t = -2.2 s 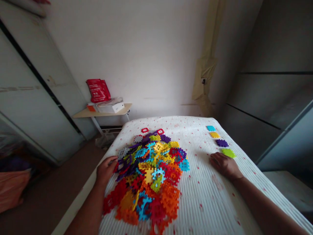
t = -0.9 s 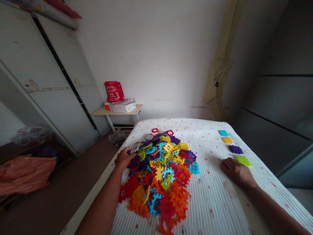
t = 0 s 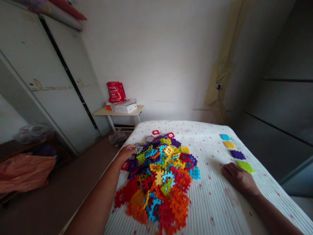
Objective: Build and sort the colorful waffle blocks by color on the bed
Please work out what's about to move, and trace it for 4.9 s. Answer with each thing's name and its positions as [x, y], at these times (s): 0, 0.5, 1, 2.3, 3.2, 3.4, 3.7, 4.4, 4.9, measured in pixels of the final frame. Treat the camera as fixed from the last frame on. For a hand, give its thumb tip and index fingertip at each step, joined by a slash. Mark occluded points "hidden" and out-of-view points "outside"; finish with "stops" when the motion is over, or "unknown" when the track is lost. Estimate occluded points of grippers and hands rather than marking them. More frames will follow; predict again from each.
gray waffle block: [149, 139] [151, 138] [153, 132] [203, 184] [253, 178] [254, 179] [254, 179] [256, 180] [255, 182]
left hand: [137, 150]/[136, 149] [149, 141]/[153, 136] [154, 137]/[155, 131] [197, 186]/[199, 185] [196, 187]/[198, 182] [197, 187]/[199, 184] [198, 187]/[199, 185] [198, 187]/[200, 185] [145, 155]/[146, 152]
right hand: [222, 170]/[224, 171] [222, 170]/[224, 172] [224, 168]/[225, 173] [205, 181]/[204, 177] [248, 181]/[253, 174] [250, 182]/[257, 180] [249, 182]/[256, 179] [255, 180]/[258, 175] [219, 185]/[214, 183]

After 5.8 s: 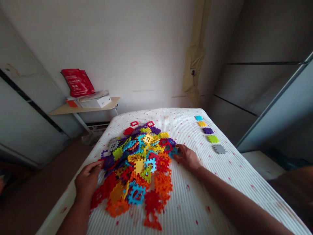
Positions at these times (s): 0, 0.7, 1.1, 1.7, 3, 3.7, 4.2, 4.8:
right hand: [175, 155]/[175, 146] [173, 154]/[174, 145] [175, 151]/[175, 144] [180, 148]/[179, 143] [172, 153]/[171, 145] [165, 147]/[162, 143] [158, 161]/[156, 154] [157, 163]/[156, 157]

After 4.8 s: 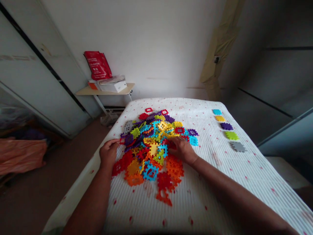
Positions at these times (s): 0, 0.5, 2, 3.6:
red waffle block: [126, 160] [126, 160] [156, 141] [173, 144]
left hand: [118, 143]/[119, 140] [118, 142]/[119, 140] [154, 135]/[154, 135] [170, 138]/[172, 132]
right hand: [170, 149]/[169, 143] [175, 147]/[175, 145] [186, 144]/[183, 139] [177, 141]/[175, 144]

